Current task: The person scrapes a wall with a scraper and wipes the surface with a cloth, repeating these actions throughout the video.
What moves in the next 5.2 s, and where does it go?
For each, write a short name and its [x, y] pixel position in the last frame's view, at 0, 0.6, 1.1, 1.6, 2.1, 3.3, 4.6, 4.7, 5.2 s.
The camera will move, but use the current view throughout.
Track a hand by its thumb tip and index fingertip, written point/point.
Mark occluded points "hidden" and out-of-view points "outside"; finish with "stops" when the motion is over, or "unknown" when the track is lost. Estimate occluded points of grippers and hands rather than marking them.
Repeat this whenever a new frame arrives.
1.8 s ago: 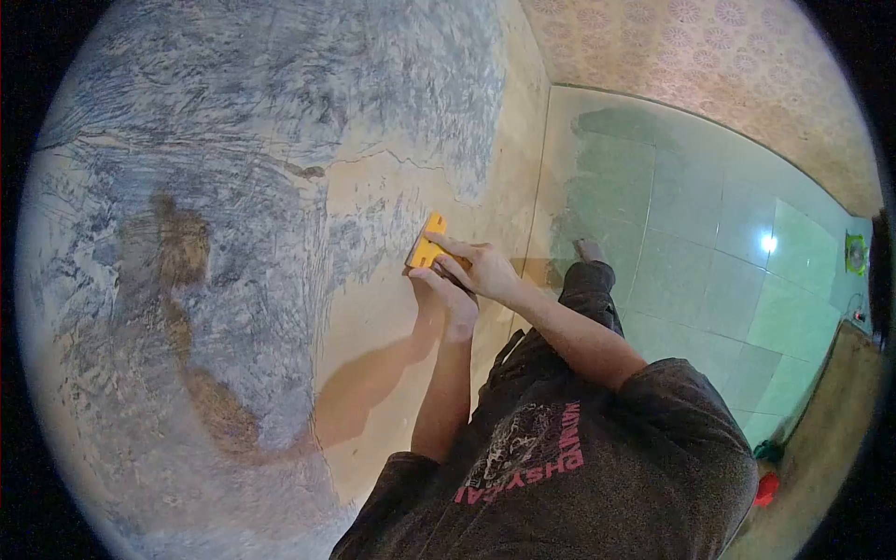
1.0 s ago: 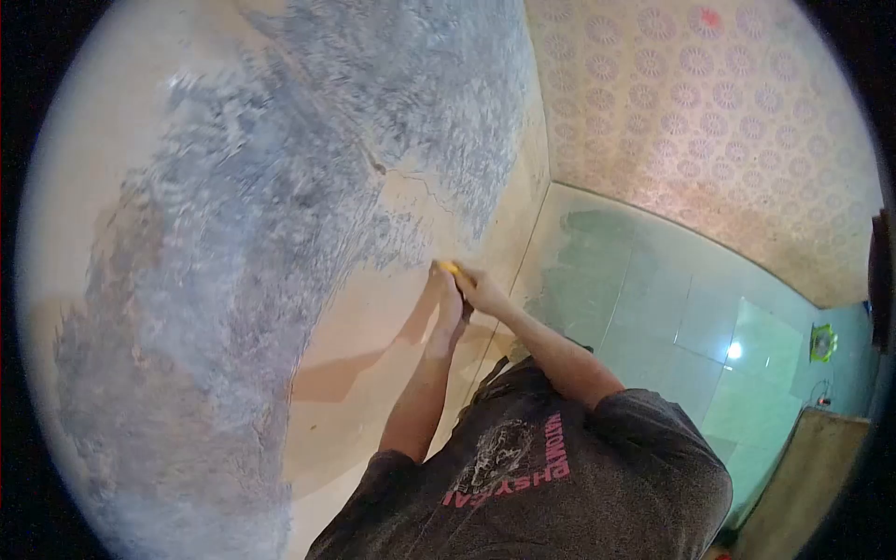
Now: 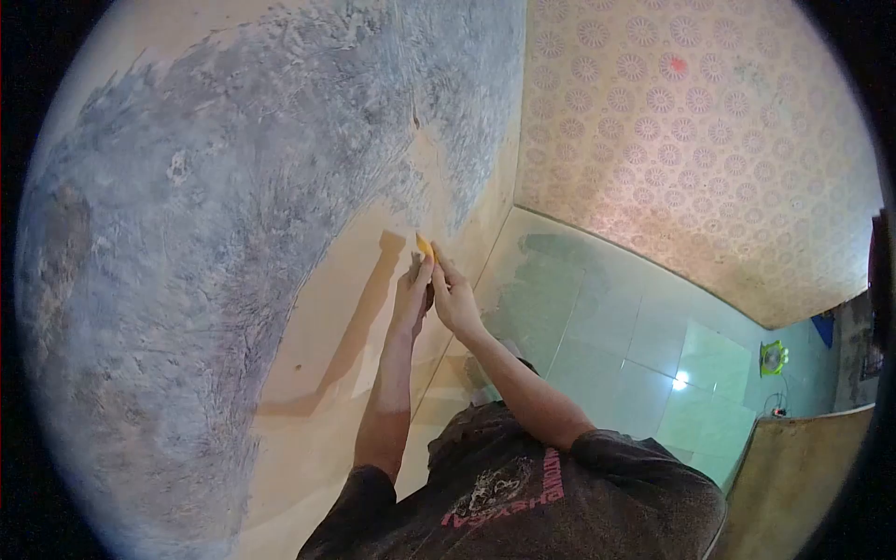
yellow scraper: [427, 251] [422, 237] [415, 232] [412, 239] [413, 238] [419, 228] [427, 216] [426, 216] [421, 244]
left hand: [427, 259]/[437, 267] [415, 237]/[438, 249] [407, 228]/[418, 242] [398, 248]/[416, 259] [400, 243]/[417, 253] [407, 234]/[425, 243] [413, 223]/[428, 230] [409, 228]/[424, 235] [412, 252]/[426, 249]
right hand: [435, 269]/[432, 246] [434, 254]/[435, 232] [423, 248]/[423, 232] [421, 245]/[423, 226] [423, 246]/[423, 228] [427, 236]/[430, 217] [438, 220]/[440, 204] [438, 219]/[440, 204] [436, 253]/[429, 233]

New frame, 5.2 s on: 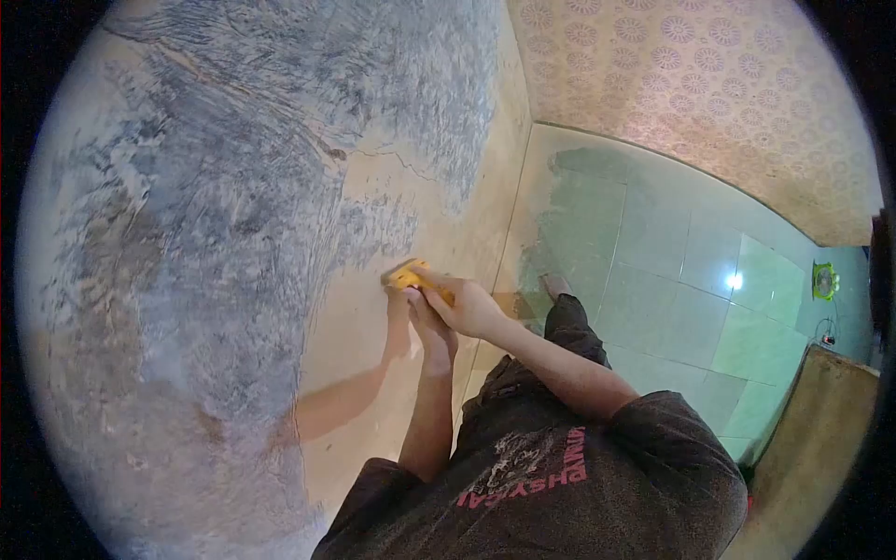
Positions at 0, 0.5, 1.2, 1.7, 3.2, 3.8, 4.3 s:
yellow scraper: [413, 280] [405, 255] [407, 244] [398, 266] [363, 207] [348, 239] [347, 263]
crumpled wiping cloth: hidden [323, 459] [340, 448] [344, 458] stops
left hand: [405, 290]/[424, 271] [313, 456]/[324, 442] [347, 442]/[337, 430] [359, 463]/[349, 436] [357, 454]/[346, 426] [365, 459]/[351, 427] [367, 458]/[347, 426]
right hand: [430, 298]/[417, 268] [414, 283]/[409, 253] [414, 259]/[415, 232] [410, 271]/[404, 250] [379, 246]/[371, 199] [364, 276]/[354, 229] [366, 294]/[353, 251]

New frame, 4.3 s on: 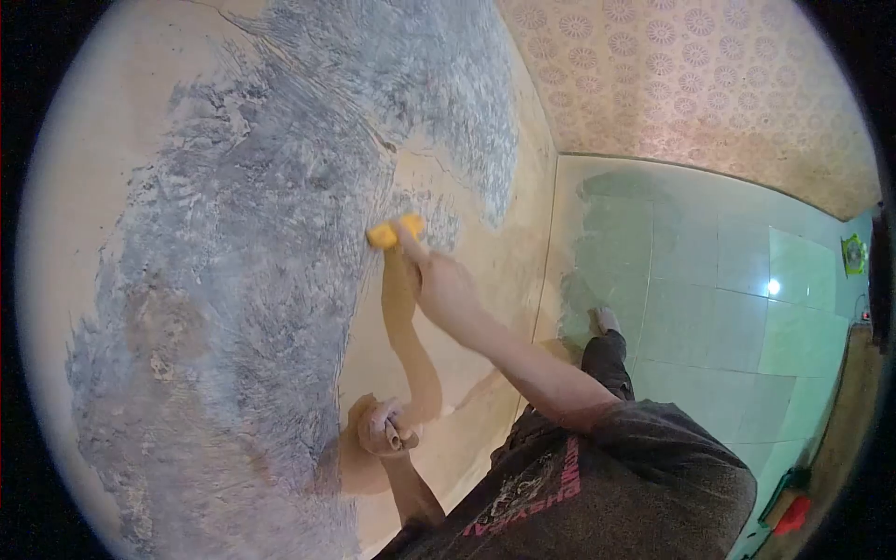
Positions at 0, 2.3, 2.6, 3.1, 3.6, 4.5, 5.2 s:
yellow scraper: [398, 235] [626, 180] [634, 171] [630, 183] [616, 204] [514, 147] [440, 186]
crumpled wiping cloth: [384, 428] [433, 248] [360, 233] [441, 240] [541, 252] [487, 215] [485, 187]
left hand: [407, 429]/[390, 403] [442, 232]/[439, 224] [370, 226]/[358, 201] [463, 246]/[460, 237] [548, 256]/[540, 239] [480, 209]/[480, 203] [448, 182]/[460, 166]
right hand: [414, 264]/[402, 225] [639, 181]/[642, 185] [646, 172]/[650, 175] [645, 187]/[647, 186] [628, 208]/[630, 205] [535, 150]/[527, 152] [453, 164]/[480, 176]

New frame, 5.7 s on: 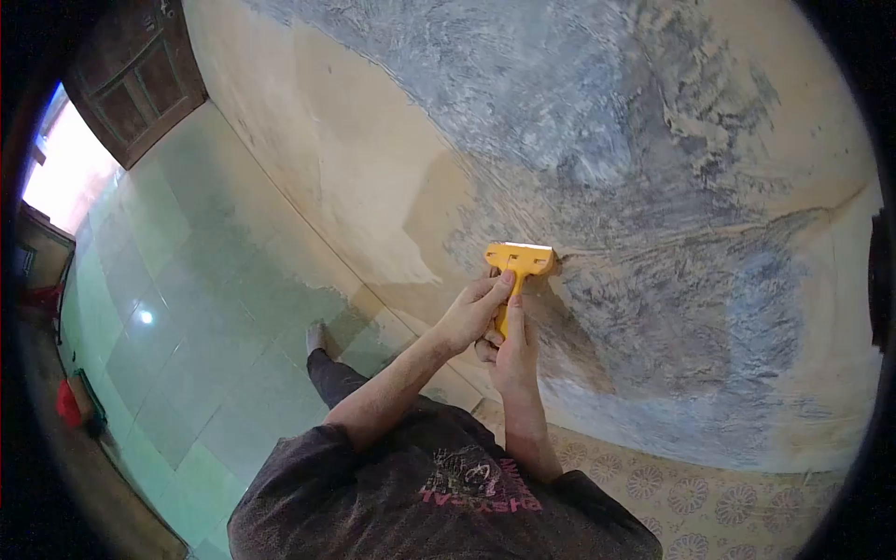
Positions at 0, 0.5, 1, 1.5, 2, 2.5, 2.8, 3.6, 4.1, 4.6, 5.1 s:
yellow scraper: [517, 267] [504, 246] [517, 263] [512, 248] [497, 215] [505, 248] [484, 214] [495, 232] [486, 217] [495, 227] [517, 248]
crumpled wiping cloth: [486, 336] [476, 324] [496, 333] [494, 318] [473, 299] [477, 326] [459, 297] [465, 314] [464, 298] [469, 306] [486, 329]
left hand: [506, 274]/[517, 306] [492, 248]/[512, 270] [502, 277]/[518, 308] [505, 263]/[517, 295] [487, 239]/[503, 271] [495, 262]/[502, 296] [475, 230]/[491, 265] [480, 242]/[492, 279] [474, 231]/[487, 267] [481, 235]/[497, 270] [503, 256]/[511, 296]
right hand: [518, 296]/[494, 309] [504, 270]/[483, 275] [522, 295]/[503, 305] [518, 277]/[497, 298] [502, 250]/[473, 275] [501, 273]/[476, 296] [485, 247]/[462, 271] [493, 261]/[465, 280] [487, 248]/[461, 261] [499, 260]/[471, 274] [520, 280]/[490, 297]

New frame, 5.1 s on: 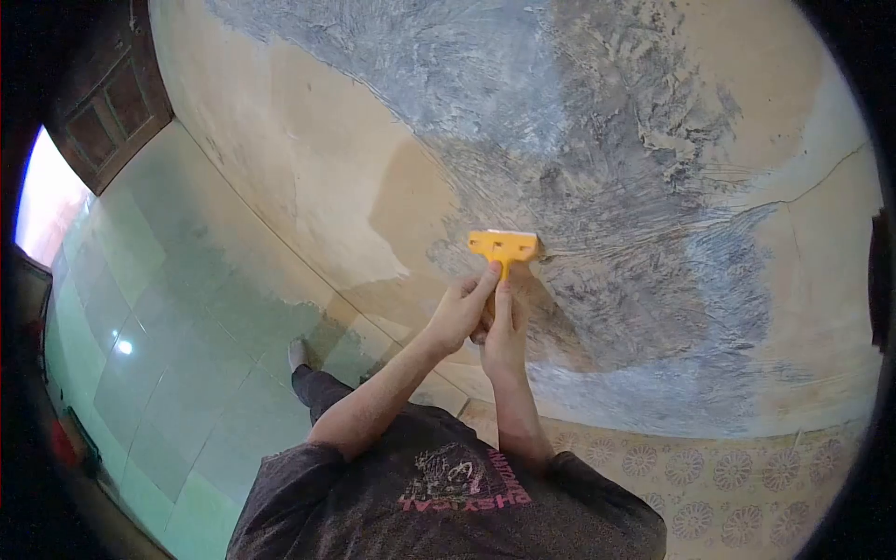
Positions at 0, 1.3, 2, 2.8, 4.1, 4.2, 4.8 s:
yellow scraper: [503, 253] [506, 265] [495, 259] [465, 210] [481, 219] [500, 240] [465, 182]
left hand: [491, 261]/[500, 298] [496, 273]/[506, 306] [485, 275]/[496, 297] [460, 226]/[479, 248] [471, 237]/[487, 264] [493, 257]/[505, 279] [459, 201]/[476, 233]
right hand: [508, 282]/[480, 300] [512, 293]/[493, 300] [504, 289]/[478, 291] [485, 237]/[464, 241] [494, 253]/[471, 254] [505, 270]/[482, 270] [483, 213]/[464, 216]

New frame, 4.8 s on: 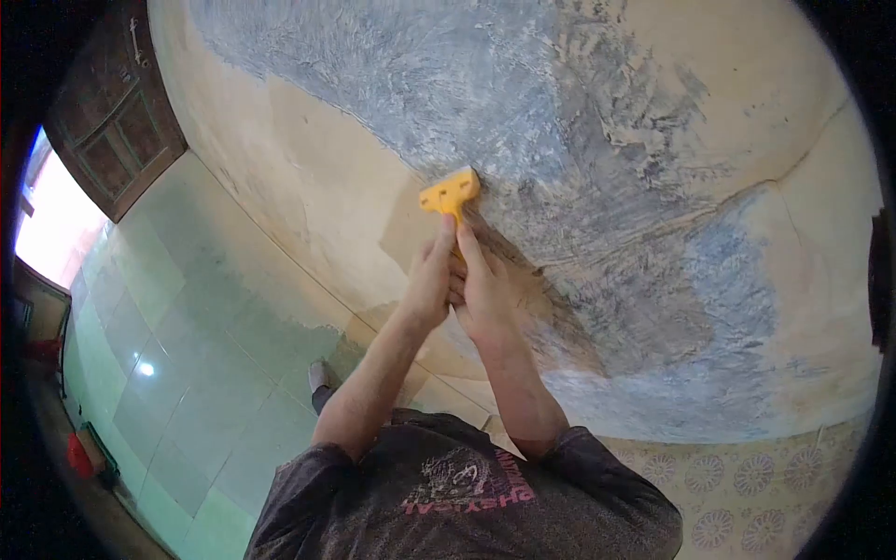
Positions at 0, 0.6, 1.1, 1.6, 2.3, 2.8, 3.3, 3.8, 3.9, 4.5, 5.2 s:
yellow scraper: [451, 200] [509, 281] [424, 211] [465, 266] [459, 255] [369, 180] [460, 251] [452, 243] [427, 218] [459, 241] [457, 239]
left hand: [445, 219]/[465, 248] [502, 297]/[517, 324] [420, 225]/[443, 253] [455, 277]/[469, 315] [451, 267]/[471, 296] [360, 193]/[385, 217] [450, 262]/[473, 296] [441, 251]/[466, 279] [418, 230]/[444, 256] [446, 249]/[466, 281] [446, 244]/[471, 277]
right hand: [469, 229]/[452, 233] [521, 311]/[506, 309] [438, 233]/[427, 240] [475, 290]/[462, 305] [469, 279]/[457, 279] [376, 206]/[367, 217] [469, 276]/[455, 288] [462, 266]/[448, 271] [440, 239]/[427, 247] [467, 266]/[451, 270] [464, 262]/[452, 267]

